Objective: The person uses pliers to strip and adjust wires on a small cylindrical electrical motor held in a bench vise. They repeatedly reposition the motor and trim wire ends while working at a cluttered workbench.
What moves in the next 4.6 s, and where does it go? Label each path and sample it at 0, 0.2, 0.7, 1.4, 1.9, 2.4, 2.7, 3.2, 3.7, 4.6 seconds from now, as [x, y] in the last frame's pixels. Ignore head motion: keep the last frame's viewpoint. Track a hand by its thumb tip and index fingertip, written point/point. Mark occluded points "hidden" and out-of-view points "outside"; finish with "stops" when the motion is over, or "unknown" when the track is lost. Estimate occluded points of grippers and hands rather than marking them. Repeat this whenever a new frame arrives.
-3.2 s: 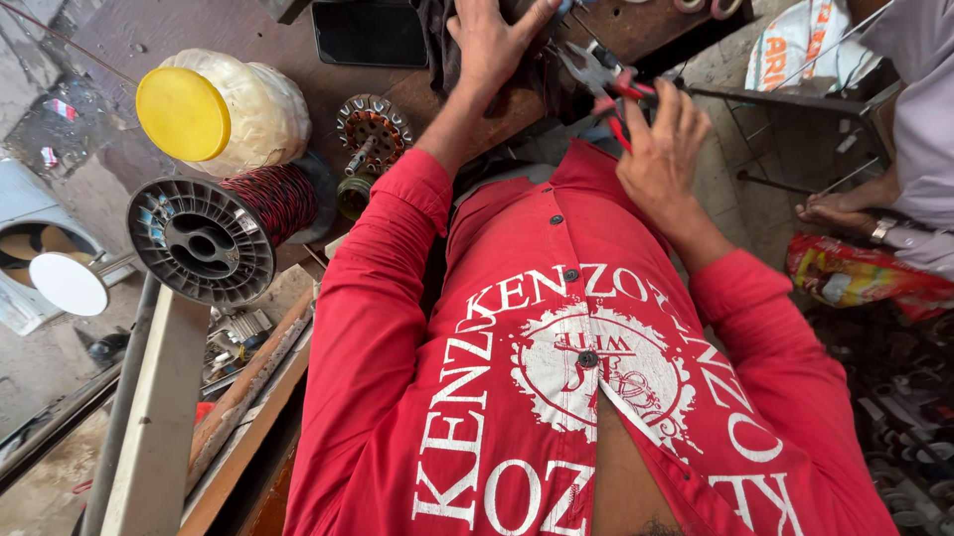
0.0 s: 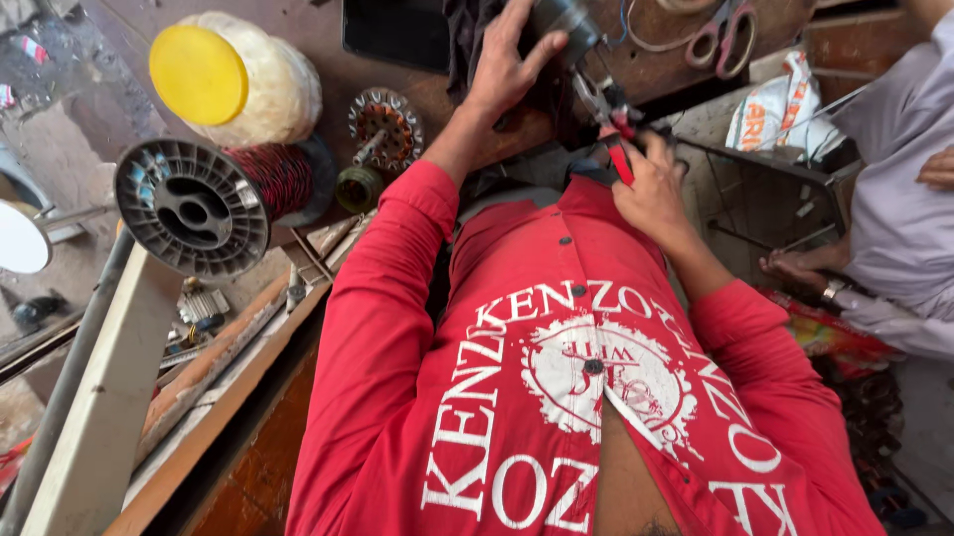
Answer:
small cylindrical electric motor: [563, 21] [563, 27] [566, 36] [555, 25] [542, 33] [513, 37] [512, 42] [507, 49] [519, 62] [521, 44]
red-handled pliers: [611, 116] [605, 116] [606, 123] [593, 150] [669, 118] [667, 112] [670, 102] [663, 109] [643, 113] [634, 115]
left hand: [566, 34]/outside [565, 34]/outside [568, 35]/[549, 3] [556, 51]/outside [561, 73]/outside [537, 107]/[468, 8] [541, 101]/[467, 17] [540, 104]/[461, 23] [547, 118]/[475, 25] [482, 29]/[512, 29]
right hand: [618, 182]/[616, 143] [612, 177]/[615, 131] [623, 170]/[610, 158] [609, 206]/[599, 173] [661, 177]/[672, 129] [682, 150]/[677, 97] [687, 143]/[676, 95] [679, 145]/[669, 101] [666, 171]/[668, 139] [676, 142]/[652, 103]

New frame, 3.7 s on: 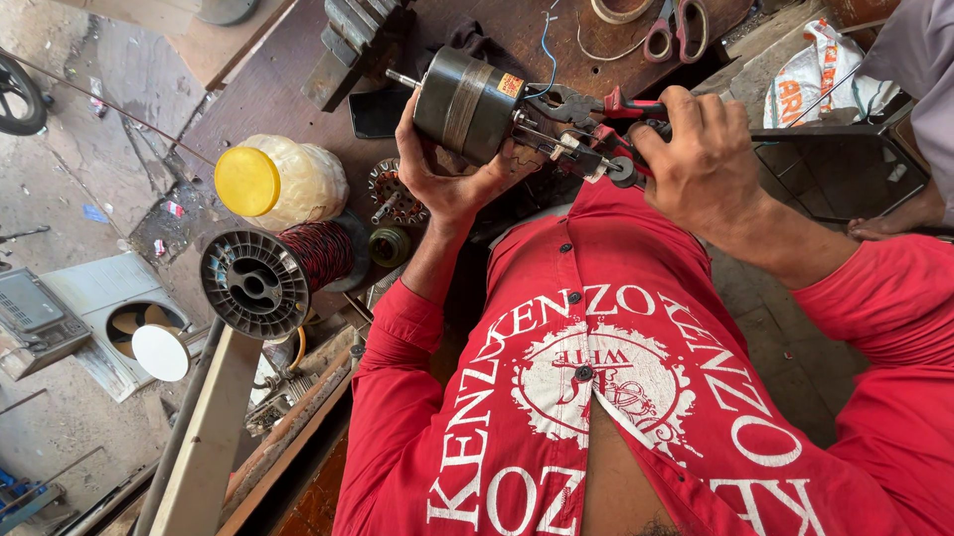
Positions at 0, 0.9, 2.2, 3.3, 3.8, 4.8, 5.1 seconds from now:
small cylindrical electric motor: [468, 104] [485, 92] [543, 107] [423, 172] [443, 185] [482, 110] [456, 155]
red-handled pliers: [602, 115] [604, 118] [619, 116] [544, 75] stops
left hand: [509, 143]/[424, 87] [444, 90]/[477, 84] [516, 95]/[520, 95] [394, 154]/[481, 135] [386, 171]/[500, 147] [360, 133]/[374, 122] [426, 184]/[459, 137]
right hand: [651, 162]/[642, 132] [654, 133]/[616, 104] [654, 113]/[674, 104] [480, 169]/[479, 137] [507, 189]/[517, 186] [547, 148]/[528, 152] [525, 205]/[514, 189]

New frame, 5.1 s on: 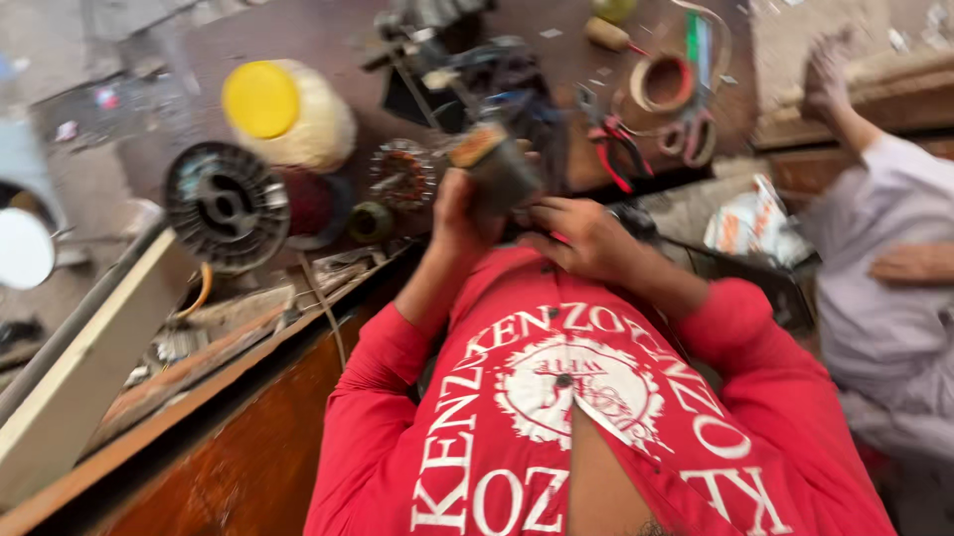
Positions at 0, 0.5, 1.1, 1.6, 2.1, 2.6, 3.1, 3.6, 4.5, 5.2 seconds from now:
small cylindrical electric motor: [495, 167] [464, 181] [487, 175] [472, 148] [485, 109] [499, 108] [523, 101] [523, 150] [485, 166] [493, 93]
red-handled pliers: [605, 131] [603, 126] [665, 143] [587, 122] [597, 113] [597, 113] [597, 113] [597, 113] [547, 158] [598, 93]
left hand: [458, 181]/[500, 152] [419, 181]/[477, 150] [503, 186]/[483, 138] [480, 151]/[480, 121] [474, 113]/[476, 97] [474, 116]/[489, 86] [497, 111]/[499, 89] [483, 146]/[538, 95] [479, 167]/[491, 132] [458, 90]/[476, 78]
right hand: [542, 240]/[536, 221] [609, 181]/[632, 121] [603, 193]/[612, 152] [576, 166]/[597, 107] [526, 175]/[547, 139] [539, 151]/[540, 163] [563, 154]/[566, 130] [567, 163]/[584, 151] [564, 208]/[551, 141] [529, 150]/[543, 126]

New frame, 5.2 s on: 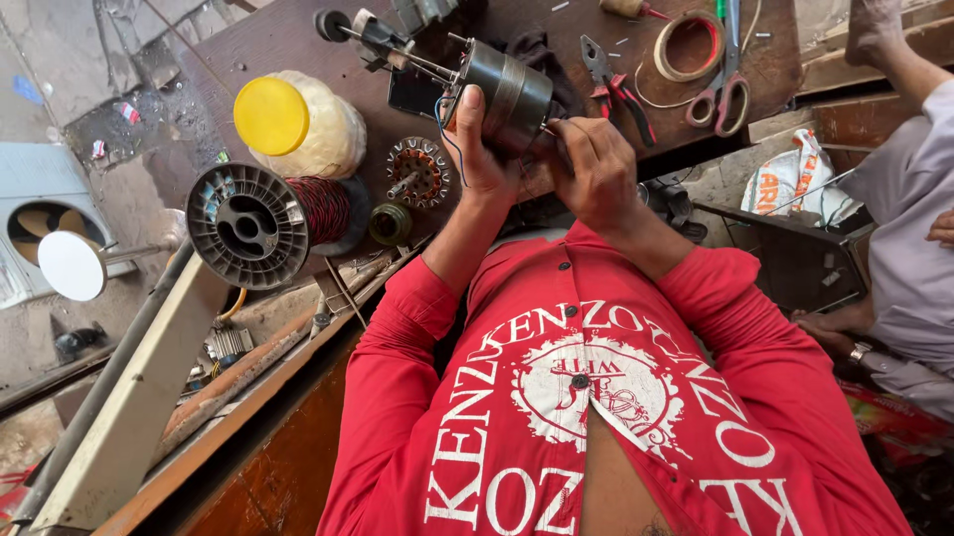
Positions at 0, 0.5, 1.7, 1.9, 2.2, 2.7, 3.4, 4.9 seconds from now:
small cylindrical electric motor: [504, 95] [519, 107] [509, 125] [494, 120] [498, 109] [521, 98] [514, 140] [502, 142]
red-handled pliers: [610, 85] [610, 85] [585, 146] [598, 92] [603, 84] [600, 88] [600, 88] [566, 121]
left hand: [470, 97]/[486, 80] [487, 118]/[489, 65] [465, 111]/[501, 95] [459, 104]/[486, 89] [470, 95]/[482, 85] [491, 85]/[502, 79] [471, 125]/[520, 102] [473, 148]/[479, 118]
right hand: [544, 148]/[556, 125] [566, 146]/[562, 145] [593, 180]/[591, 117] [594, 137]/[617, 79] [593, 120]/[611, 85] [557, 133]/[559, 126] [592, 133]/[618, 99] [577, 178]/[588, 137]

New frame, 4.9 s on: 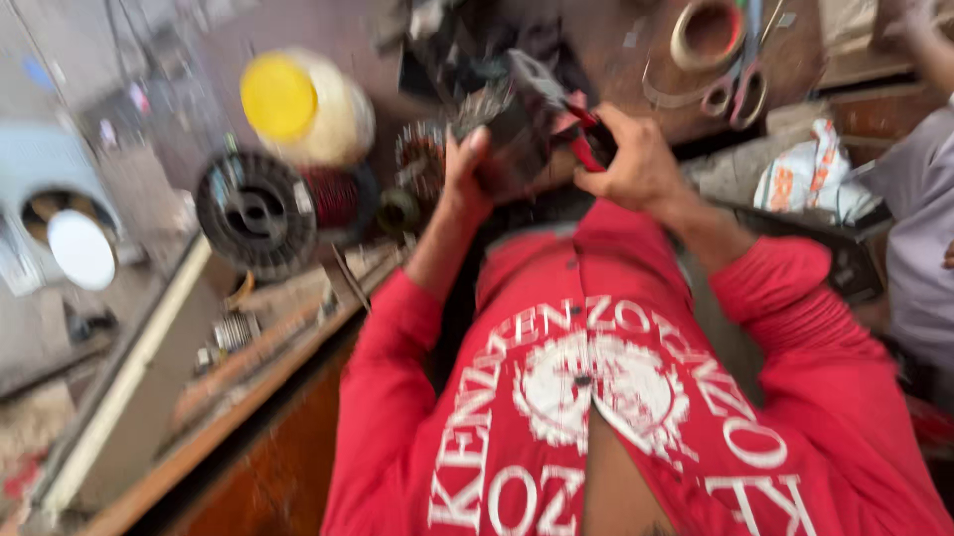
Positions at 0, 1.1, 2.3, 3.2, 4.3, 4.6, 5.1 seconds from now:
small cylindrical electric motor: [507, 134] [524, 97] [495, 128] [483, 109] [531, 99] [539, 102] [553, 93]
red-handled pliers: [572, 113] [626, 73] [626, 73] [617, 62] [606, 72] stops
left hand: [478, 140]/[484, 109] [488, 105]/[512, 73] [450, 122]/[501, 104] [448, 108]/[472, 85] [509, 126]/[498, 41] [555, 128]/[508, 48] [565, 90]/[518, 47]
right hand: [582, 172]/[594, 130] [567, 137]/[563, 150] [623, 136]/[656, 68] [600, 109]/[644, 61] [573, 139]/[563, 152] [580, 158]/[568, 147] [599, 138]/[576, 123]

